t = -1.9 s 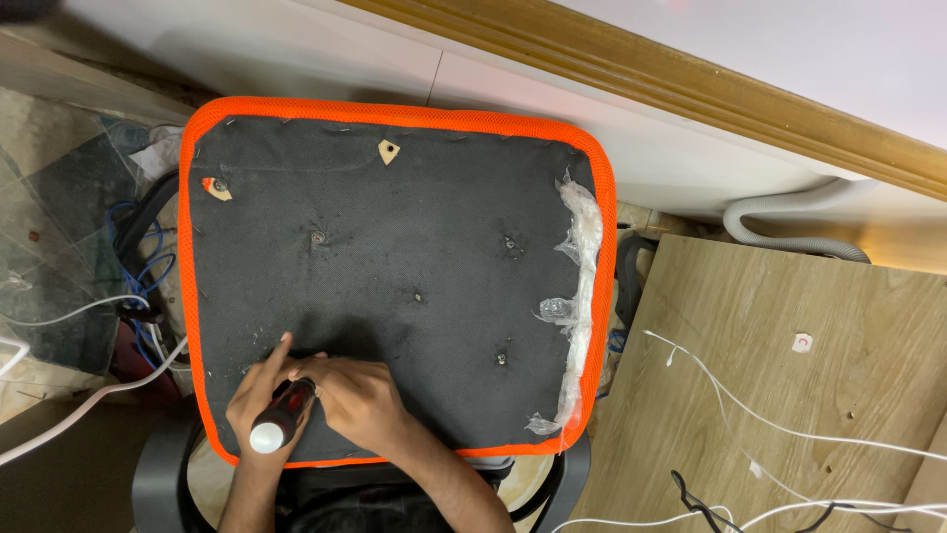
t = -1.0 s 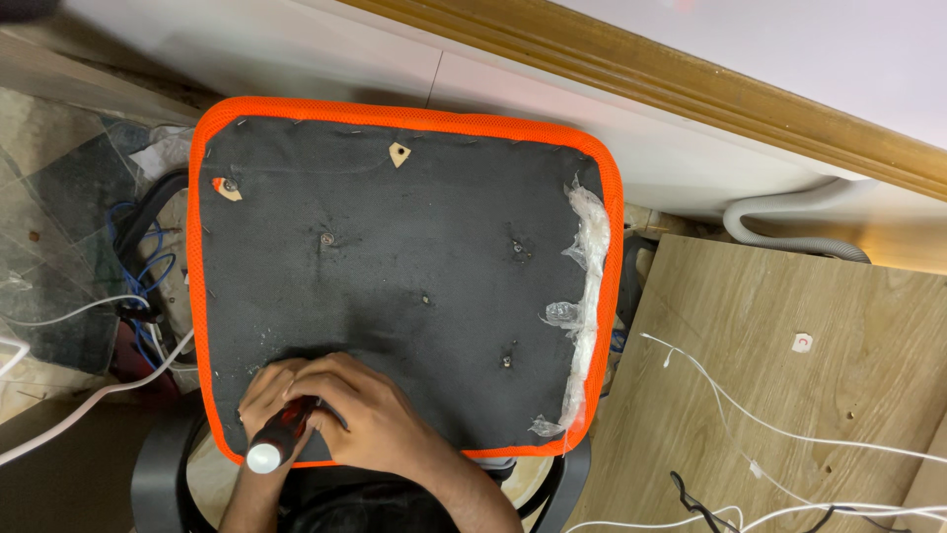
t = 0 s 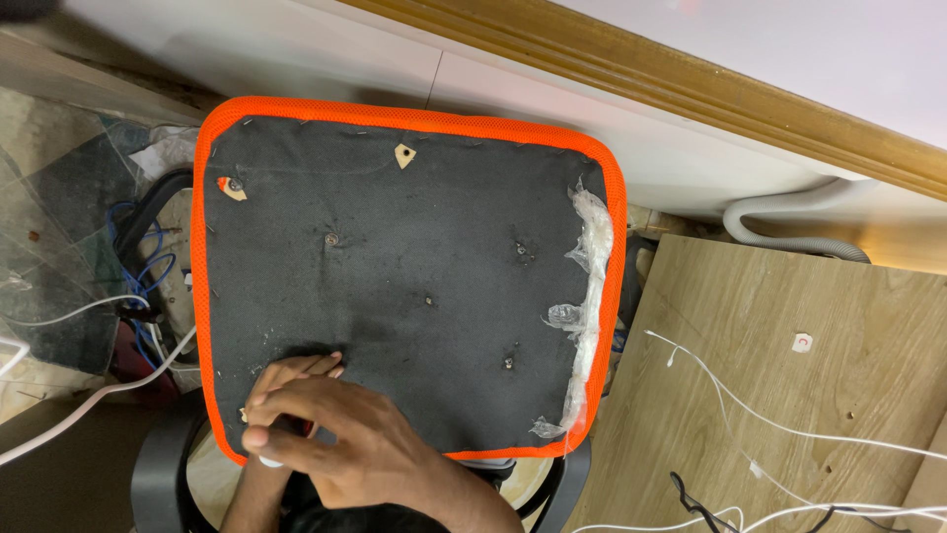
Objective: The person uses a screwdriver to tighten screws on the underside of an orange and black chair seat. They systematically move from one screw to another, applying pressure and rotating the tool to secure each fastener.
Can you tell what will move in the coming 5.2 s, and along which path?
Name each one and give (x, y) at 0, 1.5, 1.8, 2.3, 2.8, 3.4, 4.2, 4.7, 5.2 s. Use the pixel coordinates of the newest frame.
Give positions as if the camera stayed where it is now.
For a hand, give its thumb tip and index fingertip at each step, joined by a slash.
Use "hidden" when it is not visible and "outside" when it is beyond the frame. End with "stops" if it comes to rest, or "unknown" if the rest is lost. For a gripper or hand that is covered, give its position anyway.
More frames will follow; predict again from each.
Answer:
red and black screwdriver: (289, 432) (300, 443) (290, 420) (289, 422) (291, 415) (268, 427) (290, 422) (266, 437) (298, 431)
left hand: (330, 381)/(334, 357) (338, 378)/(335, 359) (323, 385)/(321, 372) (327, 381)/(325, 366) (319, 373)/(310, 375) (323, 377)/(315, 372) (326, 372)/(317, 365) stops
right hand: (293, 431)/(254, 443) (288, 471)/(264, 441) (310, 391)/(299, 366) (316, 378)/(322, 379) (325, 374)/(311, 380) (314, 375)/(312, 383) stops

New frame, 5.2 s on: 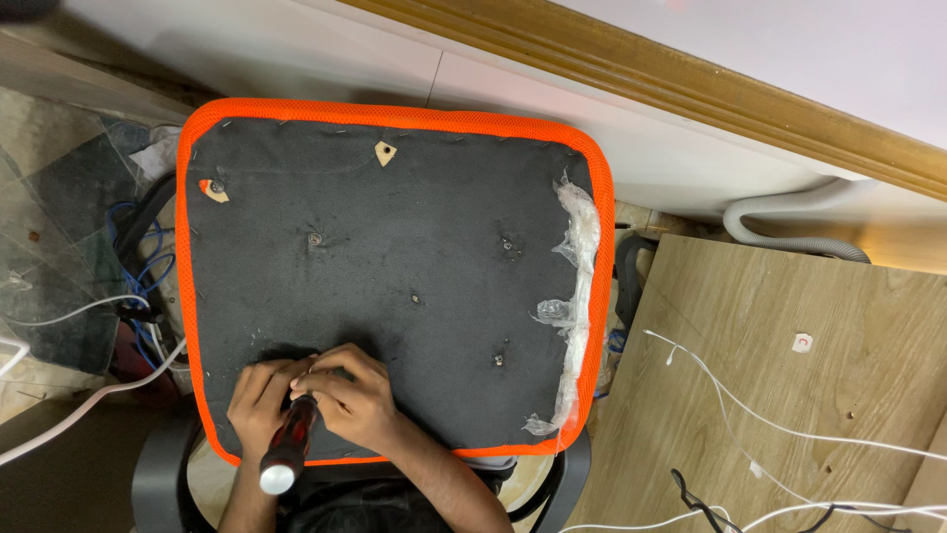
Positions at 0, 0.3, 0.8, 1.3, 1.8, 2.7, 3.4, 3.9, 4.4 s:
red and black screwdriver: (293, 431) (265, 425) (272, 422) (302, 413) (312, 409) (281, 426) (296, 417) (293, 413) (295, 395)

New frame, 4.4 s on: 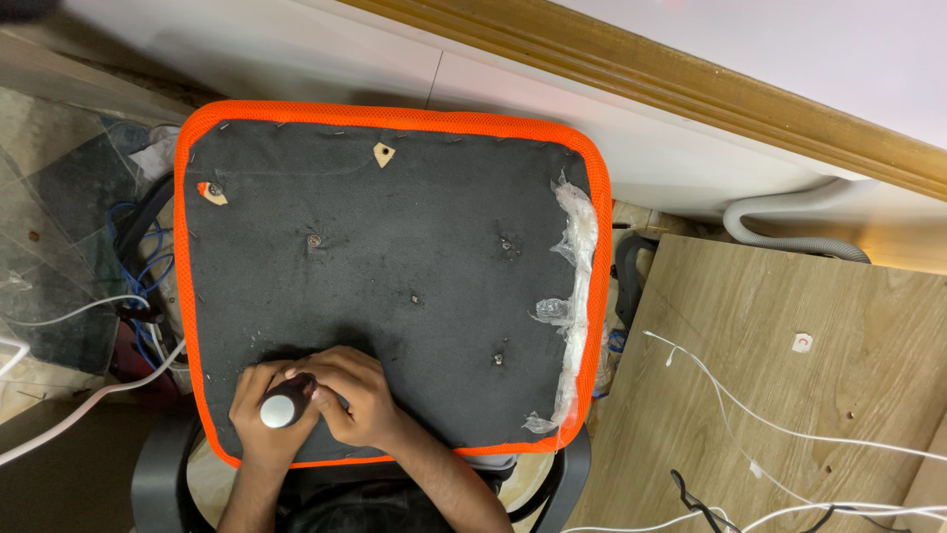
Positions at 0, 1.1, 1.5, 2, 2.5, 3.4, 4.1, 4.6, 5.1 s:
red and black screwdriver: (294, 394) (266, 418) (274, 421) (292, 431) (318, 401) (385, 366) (339, 400) (297, 429) (234, 450)
left hand: (314, 382)/(302, 372) (325, 384)/(311, 373) (321, 379)/(309, 372) (326, 382)/(311, 363) (318, 378)/(307, 366) (328, 370)/(309, 366) (325, 374)/(311, 365) stops
right hand: (310, 387)/(299, 377) (304, 386)/(294, 384) (304, 381)/(300, 383) (307, 380)/(300, 387) (304, 381)/(306, 376) (337, 367)/(336, 354) (312, 386)/(316, 382) (298, 387)/(306, 388) (298, 386)/(295, 391)

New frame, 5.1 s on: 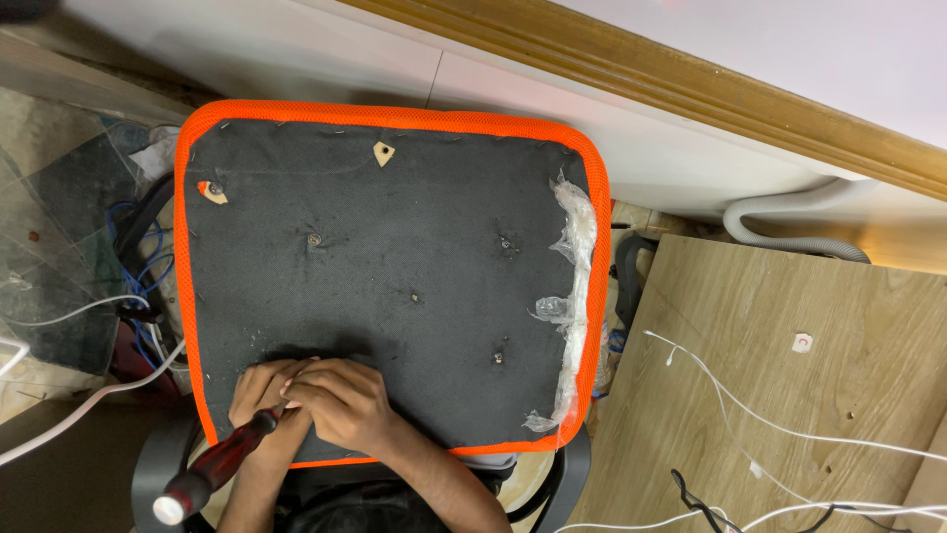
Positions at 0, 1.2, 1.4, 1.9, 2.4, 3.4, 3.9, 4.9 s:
red and black screwdriver: (232, 452) (298, 406) (311, 415) (318, 396) (332, 402) (341, 408) (354, 412) (218, 431)
left hand: (316, 372)/(312, 361) (315, 383)/(307, 365) (324, 383)/(311, 363) (325, 381)/(304, 373) (314, 373)/(305, 370) (309, 373)/(286, 342) (319, 376)/(281, 352) (304, 374)/(295, 340)
right hand: (296, 387)/(293, 393) (315, 378)/(309, 379) (308, 377)/(312, 375) (306, 381)/(307, 370) (301, 388)/(316, 379) (308, 400)/(317, 388) (315, 387)/(324, 380) (298, 387)/(303, 388)

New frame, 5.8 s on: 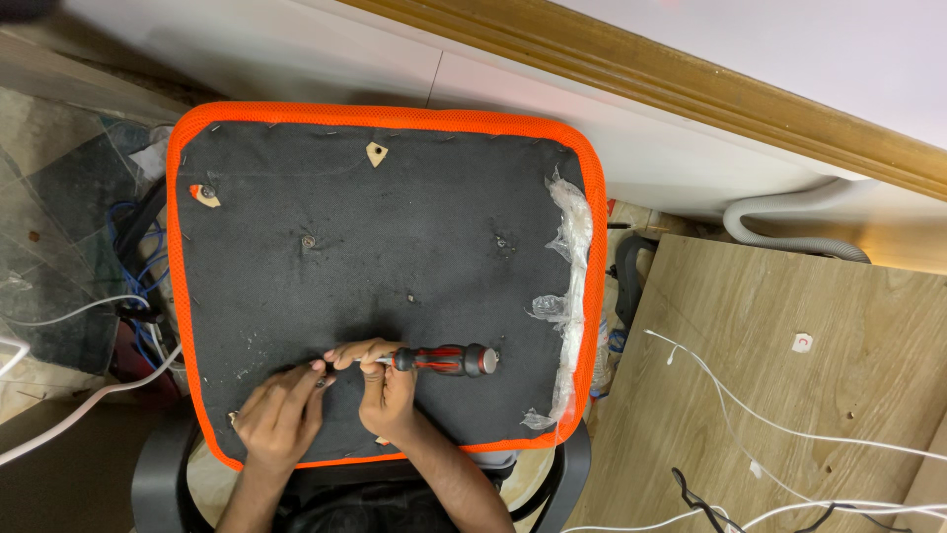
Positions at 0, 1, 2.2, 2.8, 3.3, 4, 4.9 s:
red and black screwdriver: (426, 358) (468, 378) (494, 332) (492, 331) (555, 322) (594, 318) (508, 331)
orange and black chair seat: (386, 283) (374, 284) (364, 282) stops
small metal screw: (321, 381) hidden (251, 362) (305, 372) hidden hidden hidden
left hand: (321, 374)/(314, 363) (351, 388)/(354, 376) (262, 357)/(253, 348) (314, 364)/(303, 361) (343, 371)/(349, 365) (360, 357)/(362, 347) (377, 325)/(377, 322)
right hand: (366, 352)/(359, 352) (425, 342)/(418, 347) (438, 322)/(436, 323) (437, 324)/(434, 324) (491, 311)/(493, 309) (537, 313)/(540, 309) (451, 319)/(451, 319)

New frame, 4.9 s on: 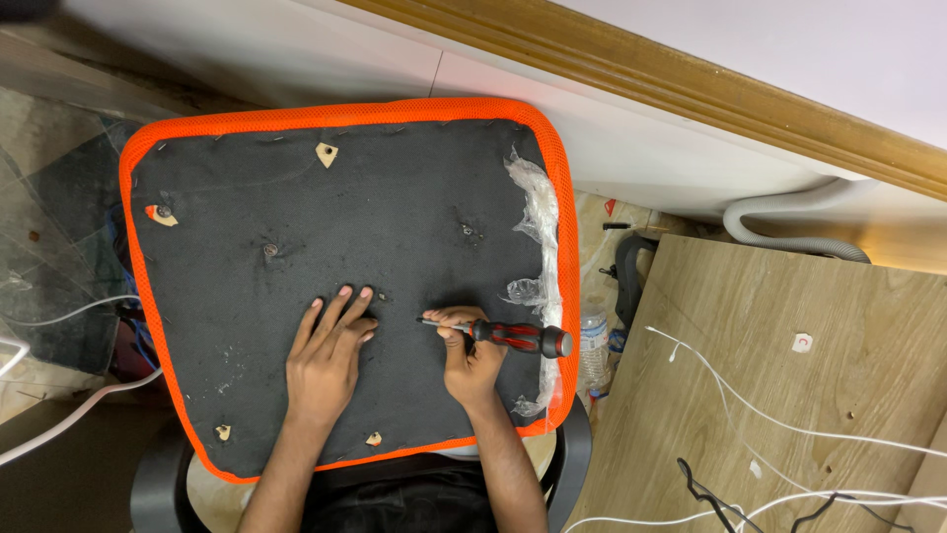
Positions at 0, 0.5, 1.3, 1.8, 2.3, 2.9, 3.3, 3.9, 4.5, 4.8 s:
red and black screwdriver: (499, 333) (498, 344) (329, 355) (266, 364) (242, 410) (237, 419) (231, 432) (203, 436) (177, 444) (195, 438)
orange and black chair seat: (354, 286) (362, 287) (376, 284) (387, 283) (407, 286) stops
small metal screw: hidden hidden (189, 397) (222, 402) hidden hidden hidden hidden hidden hidden
left hand: (366, 328)/(367, 325) (352, 366)/(361, 357) (191, 389)/(197, 375) (219, 398)/(217, 390) (235, 395)/(192, 333) (239, 394)/(209, 324) (237, 389)/(205, 320) (241, 397)/(233, 346) stops
right hand: (441, 322)/(441, 322) (438, 336)/(442, 334) (279, 379)/(278, 381) (234, 385)/(232, 384) (221, 400)/(224, 394) (227, 408)/(231, 396) (229, 398)/(230, 395) (220, 398)/(224, 396) (212, 408)/(214, 405) (222, 401)/(220, 401)

